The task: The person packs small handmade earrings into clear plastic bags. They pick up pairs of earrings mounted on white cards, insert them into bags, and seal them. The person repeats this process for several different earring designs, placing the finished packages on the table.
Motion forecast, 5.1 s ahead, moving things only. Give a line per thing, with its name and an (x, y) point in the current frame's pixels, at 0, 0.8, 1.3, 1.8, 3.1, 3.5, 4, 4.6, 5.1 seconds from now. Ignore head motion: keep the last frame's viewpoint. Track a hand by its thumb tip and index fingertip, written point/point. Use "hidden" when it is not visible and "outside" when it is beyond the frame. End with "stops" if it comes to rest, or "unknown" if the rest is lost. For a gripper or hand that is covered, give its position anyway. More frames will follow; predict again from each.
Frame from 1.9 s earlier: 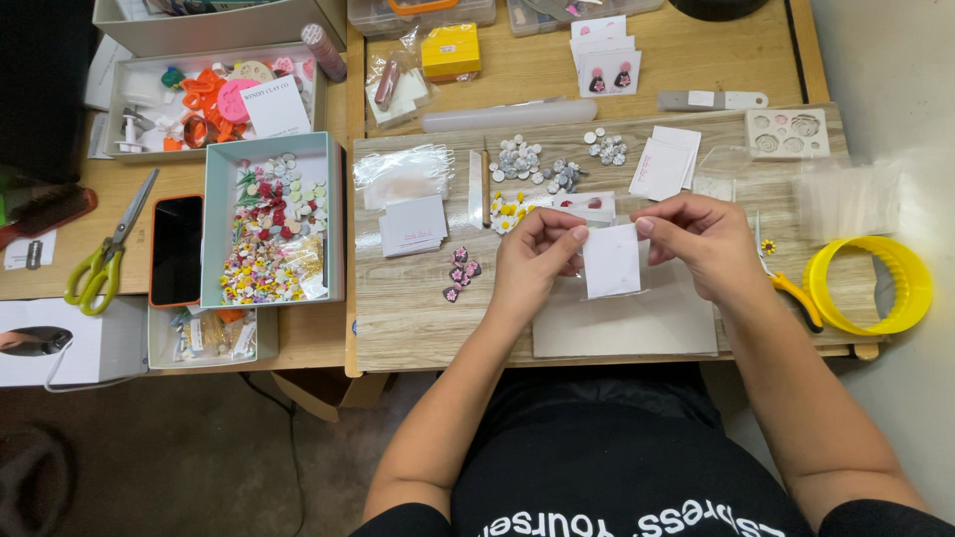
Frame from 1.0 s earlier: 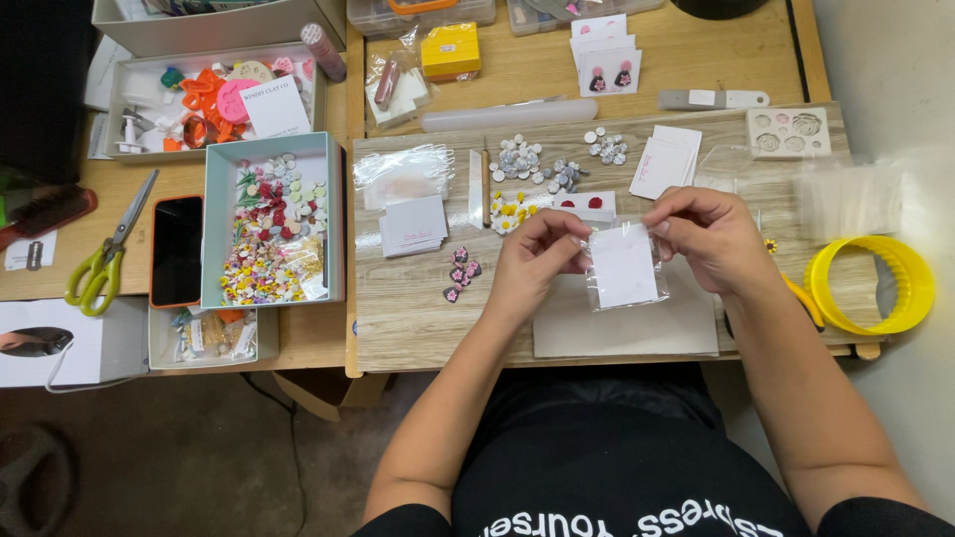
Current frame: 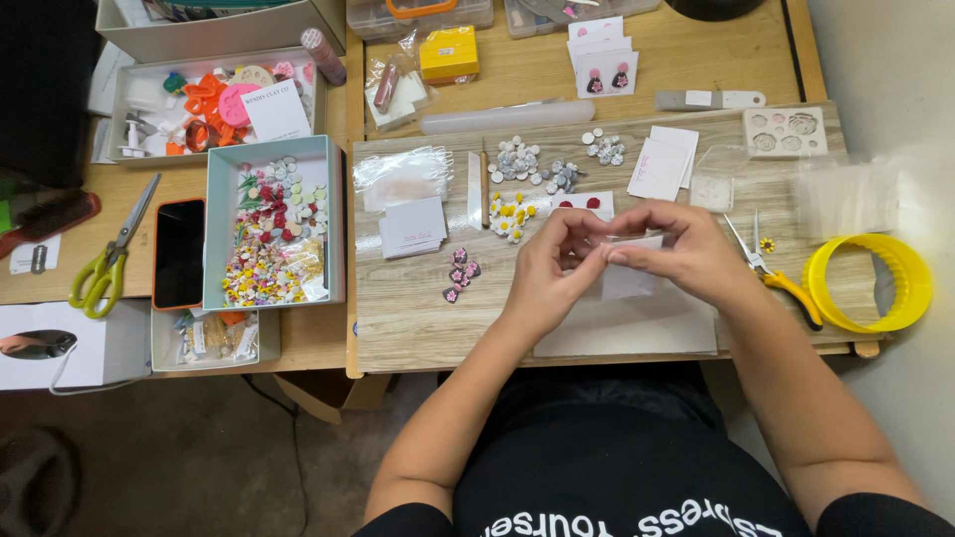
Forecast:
bagged card of pink flower earrings: (627, 268) (620, 244) (615, 218) (594, 238) (569, 232) (558, 180) outside (524, 19) (526, 16)
left hand: (608, 247)/(602, 226) (581, 232)/(584, 216) (552, 208)/(591, 197) (565, 220)/(587, 202) (552, 232)/(548, 216) (526, 174)/(529, 168) outside (496, 12)/outside (491, 2)/outside
right hand: (609, 258)/(608, 228) (638, 235)/(638, 215) (615, 244)/(613, 237) (616, 237)/(631, 169) (594, 235)/(592, 217) (587, 178)/(581, 156) outside (549, 7)/(550, 3) (550, 10)/(551, 6)

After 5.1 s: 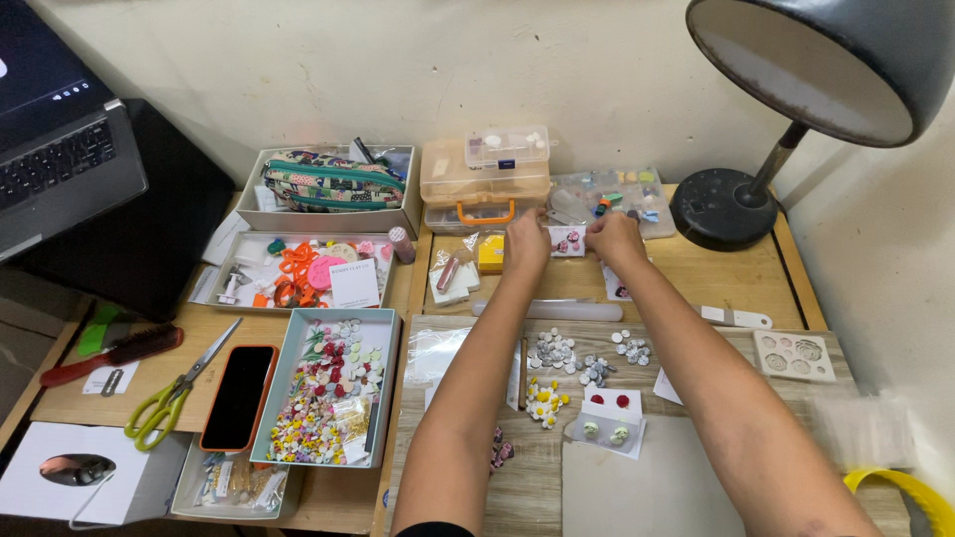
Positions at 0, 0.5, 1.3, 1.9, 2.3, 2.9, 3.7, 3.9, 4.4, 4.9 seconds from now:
white card with green dangle earrings: (606, 433) (606, 433) (606, 433) (609, 429) (608, 433) (630, 459) (640, 467) (640, 469) (623, 468) (623, 468)
small clear plastic bag: hidden hidden hidden hidden hidden hidden (865, 419) (868, 422) (866, 435) (626, 468)
left hand: (540, 231)/(542, 214) (546, 235)/(547, 224) (544, 258)/(547, 250) (578, 436)/(579, 411) (582, 431)/(582, 425) (601, 453)/(604, 449) (624, 456)/(624, 456) (623, 456)/(626, 456) (609, 455)/(607, 447) (605, 442)/(617, 450)
right hand: (585, 238)/(586, 234) (588, 241)/(584, 242) (604, 268)/(600, 256) (637, 428)/(629, 412) (638, 439)/(633, 422) (684, 462)/(678, 453) (870, 435)/(895, 411) (875, 437)/(890, 413) (879, 435)/(890, 414) (645, 488)/(637, 485)

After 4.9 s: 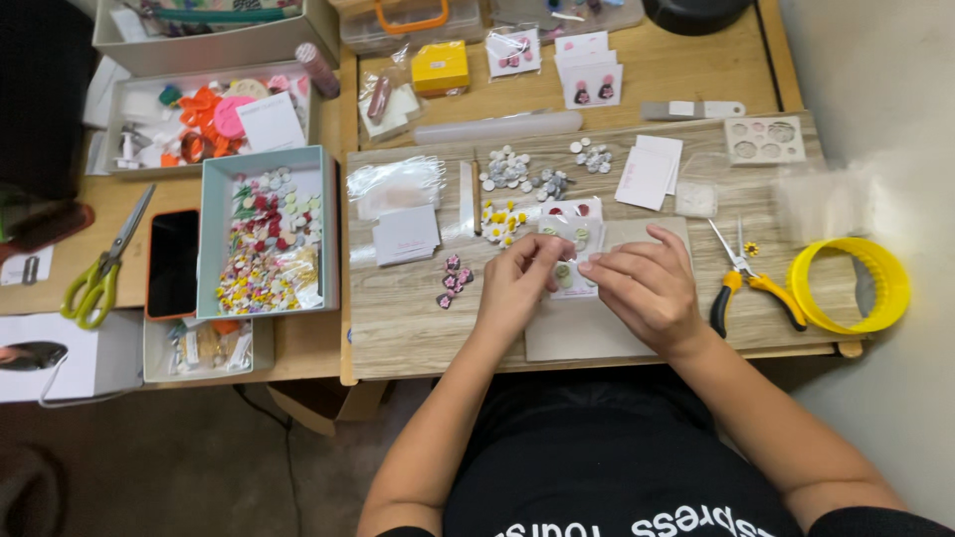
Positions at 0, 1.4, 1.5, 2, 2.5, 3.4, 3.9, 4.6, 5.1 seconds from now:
small clear plastic bag: (576, 261) (588, 240) (589, 239) (591, 248) (593, 244) (561, 290) (581, 259) (574, 265) (575, 266)
left hand: (555, 241)/(569, 249) (551, 238)/(555, 237) (554, 241)/(556, 238) (560, 253)/(565, 251) (587, 237)/(584, 211) (581, 254)/(585, 264) (568, 226)/(566, 224) (558, 227)/(565, 225) (555, 228)/(561, 229)
right hand: (595, 276)/(586, 270) (631, 238)/(632, 226) (630, 236)/(634, 224) (624, 233)/(627, 225) (606, 232)/(612, 233) (599, 291)/(601, 292) (596, 251)/(619, 256) (594, 244)/(596, 249) (599, 254)/(600, 262)

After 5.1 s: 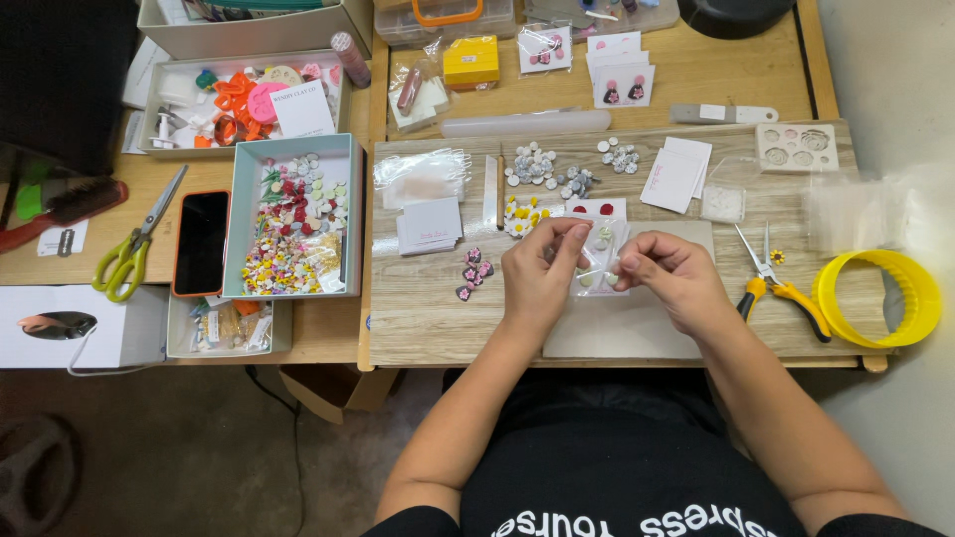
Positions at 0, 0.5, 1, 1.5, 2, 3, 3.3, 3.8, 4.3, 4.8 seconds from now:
white card with green dangle earrings: (600, 274) (600, 274) (600, 274) (600, 274) (600, 274) (617, 256) (626, 248) (611, 247) (603, 259) (606, 261)
small clear plastic bag: (598, 265) (598, 277) (594, 267) (581, 255) (545, 235) (532, 245) (535, 245) (564, 236) (568, 248) (575, 251)
left hand: (582, 226)/(588, 227) (581, 231)/(585, 232) (593, 249)/(574, 253) (575, 249)/(591, 218) (564, 233)/(547, 207) (554, 234)/(541, 206) (563, 239)/(552, 208) (571, 239)/(548, 203) (581, 248)/(569, 215) (577, 244)/(570, 216)
right hand: (623, 255)/(624, 263) (641, 264)/(643, 272) (613, 296)/(616, 285) (606, 282)/(603, 280) (627, 274)/(628, 233) (652, 269)/(654, 253) (654, 258)/(664, 246) (633, 262)/(645, 250) (635, 270)/(639, 252) (638, 268)/(628, 231)

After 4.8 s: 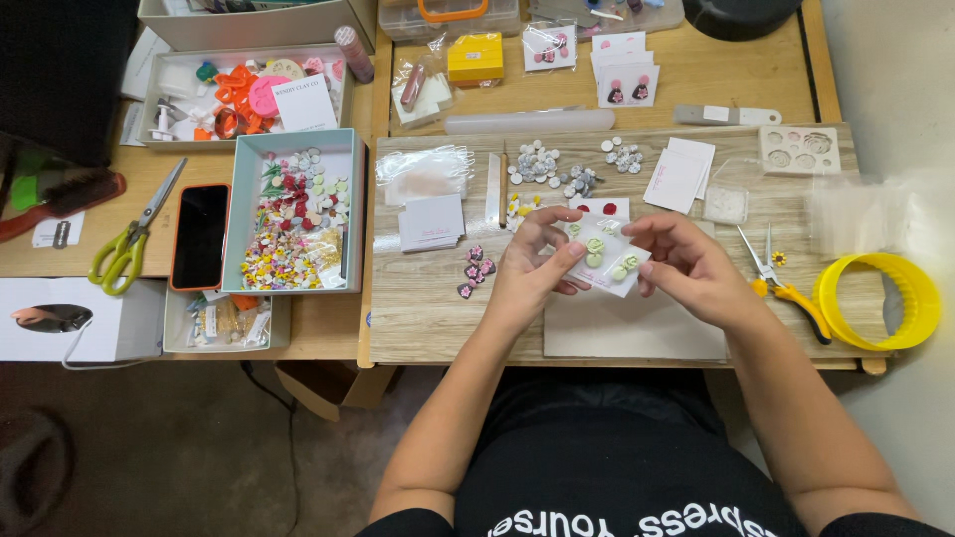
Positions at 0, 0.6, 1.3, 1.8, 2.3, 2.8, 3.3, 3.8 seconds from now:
small clear plastic bag: (579, 249) (582, 248) (592, 249) stops
left hand: (581, 242)/(575, 214) (579, 243)/(573, 217) (584, 245)/(583, 214) (591, 252)/(589, 227) (564, 231)/(562, 230) (565, 234)/(554, 244) (567, 233)/(556, 243) (567, 230)/(561, 239)
right hand: (641, 267)/(632, 230) (629, 263)/(622, 240) (622, 265)/(621, 239) (619, 270)/(628, 246) (618, 258)/(623, 235) (623, 260)/(631, 244) (636, 259)/(617, 234) (647, 270)/(621, 228)

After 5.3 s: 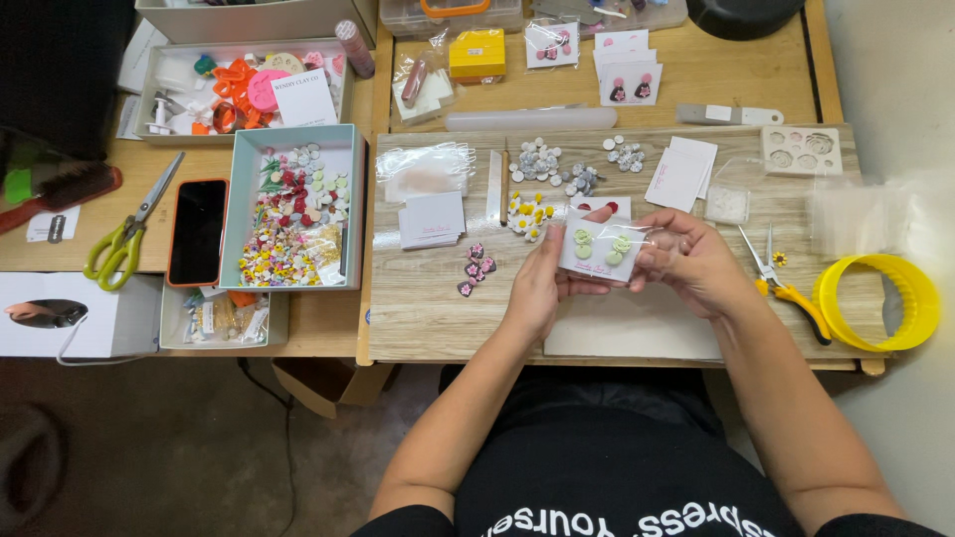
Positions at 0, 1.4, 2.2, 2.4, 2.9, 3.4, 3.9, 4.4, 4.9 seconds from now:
white card with green dangle earrings: (600, 249) (603, 269) (615, 277) (615, 280) (623, 284) (625, 282) (620, 276) (612, 272) (608, 269)
small clear plastic bag: (603, 249) (603, 266) (617, 276) (616, 279) (626, 284) (628, 282) (623, 276) (614, 272) (610, 269)
left hand: (549, 221)/(596, 229) (594, 238)/(600, 224) (585, 240)/(588, 226) (586, 242)/(591, 229) (587, 248)/(595, 242) (588, 250)/(596, 245) (598, 252)/(595, 244) (586, 251)/(589, 243) (602, 253)/(595, 233)
right hand: (639, 260)/(638, 231) (632, 244)/(627, 235) (647, 240)/(641, 218) (650, 246)/(640, 227) (656, 248)/(650, 244) (660, 241)/(656, 244) (671, 227)/(649, 211) (629, 248)/(626, 235) (629, 253)/(623, 238)

